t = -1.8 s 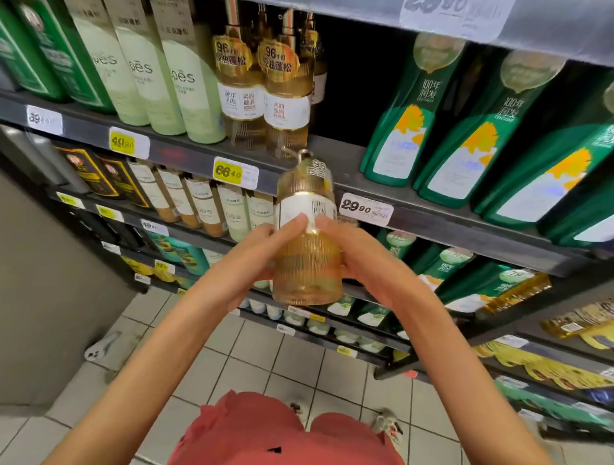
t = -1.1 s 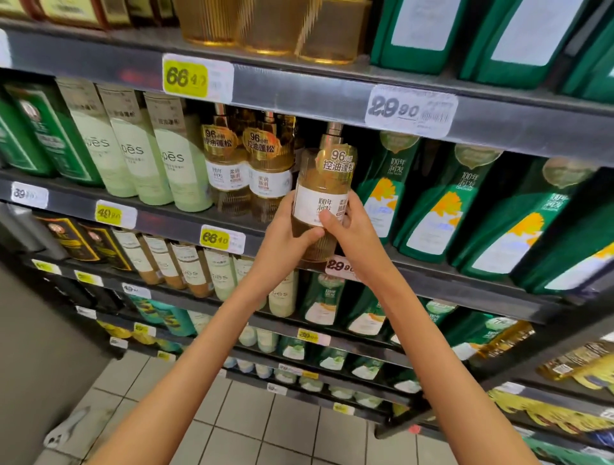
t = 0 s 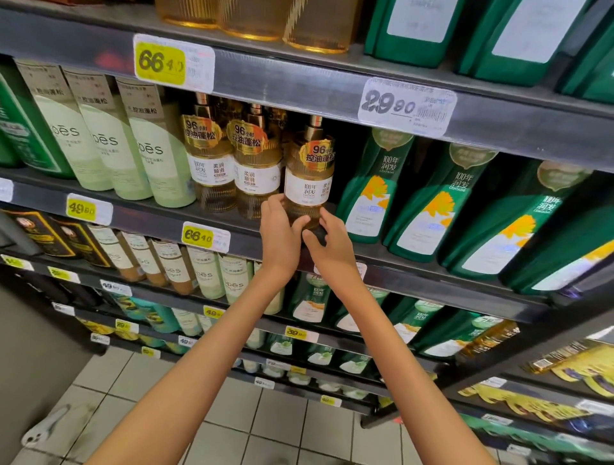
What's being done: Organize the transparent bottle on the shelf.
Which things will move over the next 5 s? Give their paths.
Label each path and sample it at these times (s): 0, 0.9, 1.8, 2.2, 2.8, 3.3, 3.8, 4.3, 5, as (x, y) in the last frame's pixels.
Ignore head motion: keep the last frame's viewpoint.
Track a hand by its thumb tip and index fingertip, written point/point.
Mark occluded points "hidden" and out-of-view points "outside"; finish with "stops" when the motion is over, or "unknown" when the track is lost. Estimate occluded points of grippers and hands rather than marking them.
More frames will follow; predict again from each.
transparent amber pump bottle: (257, 170) (249, 164) (226, 236) (212, 286) (218, 285) (206, 288) (180, 298) (189, 289) (204, 310)
left hand: (304, 215)/(284, 195) (195, 201)/(194, 185) (197, 286)/(196, 243) (189, 339)/(200, 303) (208, 334)/(194, 292) (171, 314)/(196, 282) (141, 302)/(198, 287) (150, 282)/(188, 276) (176, 325)/(198, 297)
right hand: (305, 229)/(310, 207) (234, 137)/(251, 160) (189, 198)/(234, 181) (214, 253)/(200, 256) (189, 265)/(203, 259) (196, 259)/(197, 253) (161, 275)/(175, 272) (181, 268)/(194, 268) (180, 326)/(210, 290)

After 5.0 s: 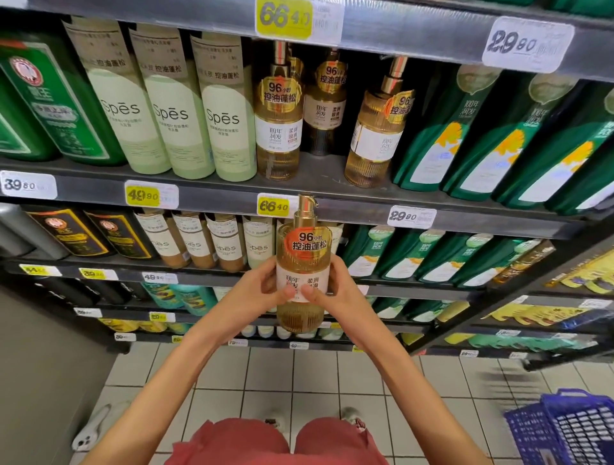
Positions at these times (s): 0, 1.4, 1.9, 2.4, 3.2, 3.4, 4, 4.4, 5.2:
transparent amber pump bottle: (303, 273) (323, 214) (336, 144) (329, 136) (329, 130) stops
transparent amber pump bottle: (278, 125) (278, 125) (278, 125) (278, 125) (278, 125) (278, 125) (278, 125) (274, 129) (278, 215)
left hand: (300, 286)/(303, 261) (317, 205)/(318, 202) (320, 149)/(325, 132) (305, 158)/(302, 137) (305, 176)/(303, 149) (303, 174)/(303, 148) (219, 182)/(225, 163) (206, 190)/(209, 172) (295, 267)/(271, 226)
right hand: (296, 288)/(308, 253) (320, 223)/(322, 204) (329, 160)/(348, 132) (319, 157)/(352, 123) (325, 182)/(343, 153) (325, 180)/(340, 155) (261, 95)/(284, 108) (264, 109)/(281, 116) (258, 173)/(283, 159)

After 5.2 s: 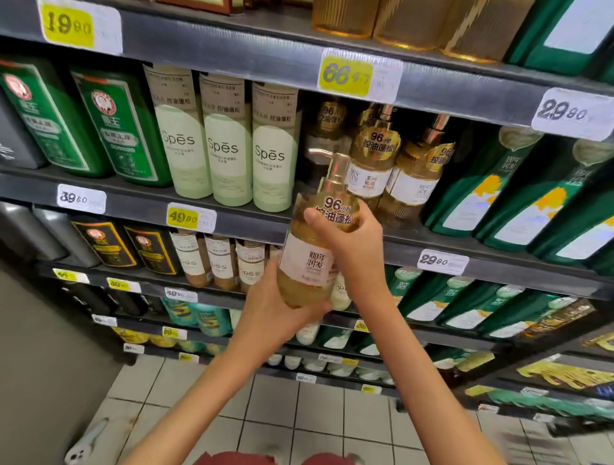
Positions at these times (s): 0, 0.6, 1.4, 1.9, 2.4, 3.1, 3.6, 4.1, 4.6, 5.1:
transparent amber pump bottle: (314, 251) (318, 296) (330, 283) (330, 288) (324, 291) (324, 302) (318, 290) (331, 191) (330, 178) (324, 170)
left hand: (329, 307)/(306, 262) (311, 325)/(329, 314) (325, 303)/(326, 296) (328, 309)/(340, 299) (321, 308)/(322, 292) (321, 345)/(321, 289) (322, 278)/(330, 281) (338, 226)/(332, 186) (325, 214)/(314, 174) (329, 207)/(303, 177)
right hand: (304, 212)/(324, 199) (338, 274)/(305, 265) (339, 262)/(326, 255) (348, 268)/(322, 262) (319, 300)/(314, 284) (318, 336)/(321, 280) (322, 271)/(305, 283) (328, 210)/(337, 185) (323, 198)/(343, 169) (333, 204)/(341, 187)

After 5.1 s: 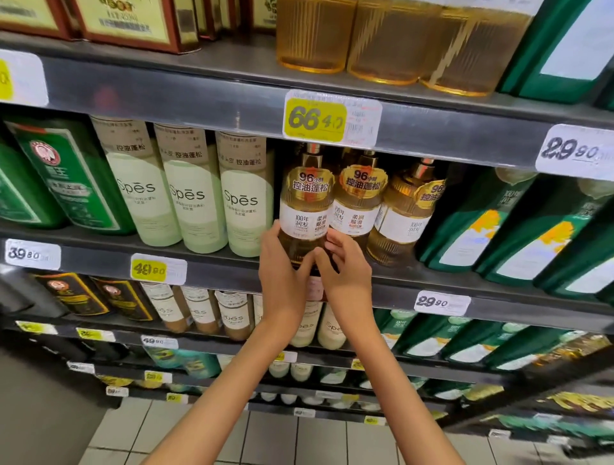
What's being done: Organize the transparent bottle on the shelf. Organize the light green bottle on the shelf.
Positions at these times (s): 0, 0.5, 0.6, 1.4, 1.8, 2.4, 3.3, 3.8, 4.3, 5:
light green Spes pump bottle: (246, 199) (246, 199) (246, 199) (246, 199) (241, 199) (235, 224) (256, 398) (242, 384) (254, 365) (232, 351)
left hand: (312, 250)/(282, 218) (296, 251)/(278, 219) (295, 251)/(279, 220) (197, 280)/(193, 255) (176, 250)/(181, 227) (200, 283)/(200, 245) outside/(277, 432) outside/(247, 398) (266, 424)/(238, 371) (234, 379)/(240, 342)
right hand: (316, 248)/(324, 227) (314, 252)/(322, 230) (315, 250)/(323, 229) (253, 176)/(268, 168) (218, 166)/(249, 193) (198, 229)/(259, 188) (294, 318)/(229, 302) (254, 327)/(228, 324) (234, 324)/(243, 316) (220, 340)/(230, 311)

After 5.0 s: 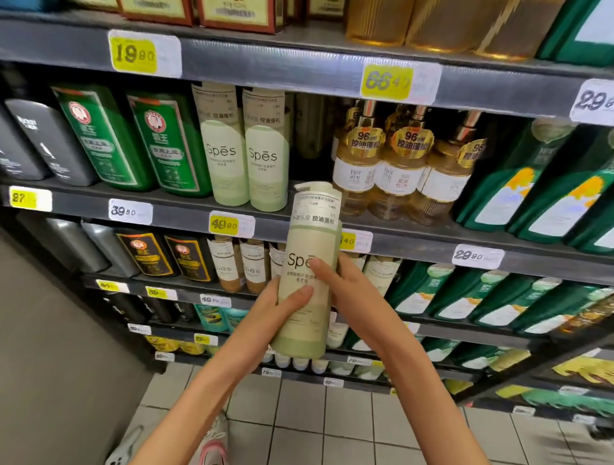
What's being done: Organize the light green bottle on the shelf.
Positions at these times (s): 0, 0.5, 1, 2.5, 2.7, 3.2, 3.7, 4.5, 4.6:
light green Spes pump bottle: (308, 276) (307, 284) (302, 293) (310, 164) (308, 160) (310, 158) (312, 158) (297, 141) (297, 141)
left hand: (318, 288)/(313, 272) (321, 314)/(307, 267) (299, 287)/(304, 281) (308, 199)/(289, 168) (305, 194)/(290, 174) (297, 205)/(290, 178) (288, 204)/(293, 185) (216, 197)/(220, 181) (215, 197)/(219, 181)
right hand: (305, 261)/(305, 246) (301, 313)/(315, 255) (303, 265)/(300, 276) (307, 182)/(329, 155) (306, 181)/(332, 162) (309, 208)/(330, 179) (313, 209)/(328, 183) (260, 122)/(277, 123) (252, 122)/(271, 129)

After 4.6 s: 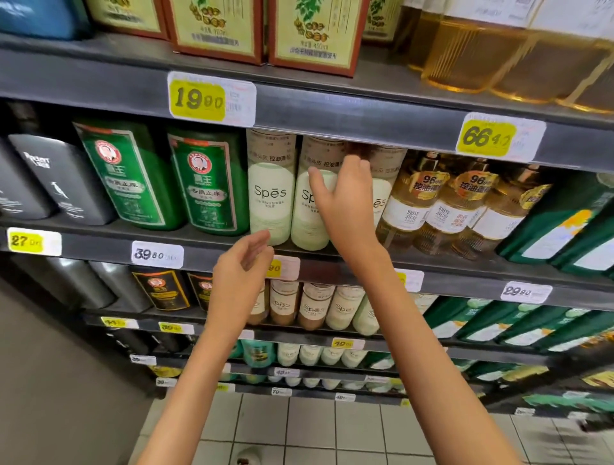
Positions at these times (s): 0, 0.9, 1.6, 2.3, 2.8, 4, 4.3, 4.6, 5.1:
light green Spes pump bottle: (315, 197) (316, 200) (315, 306) (324, 311) (310, 312) (299, 312) (299, 350) (308, 378) (321, 368)
left hand: (269, 247)/(269, 227) (263, 255)/(265, 233) (335, 365)/(317, 330) (340, 374)/(341, 333) (331, 372)/(299, 333) (308, 357)/(291, 302) (312, 382)/(306, 354) (307, 359)/(325, 368) (335, 392)/(329, 390)
right hand: (313, 166)/(331, 171) (286, 206)/(333, 168) (319, 254)/(301, 254) (339, 257)/(303, 257) (290, 289)/(315, 270) (292, 358)/(302, 305) (289, 356)/(295, 354) (301, 340)/(296, 364) (329, 364)/(313, 371)

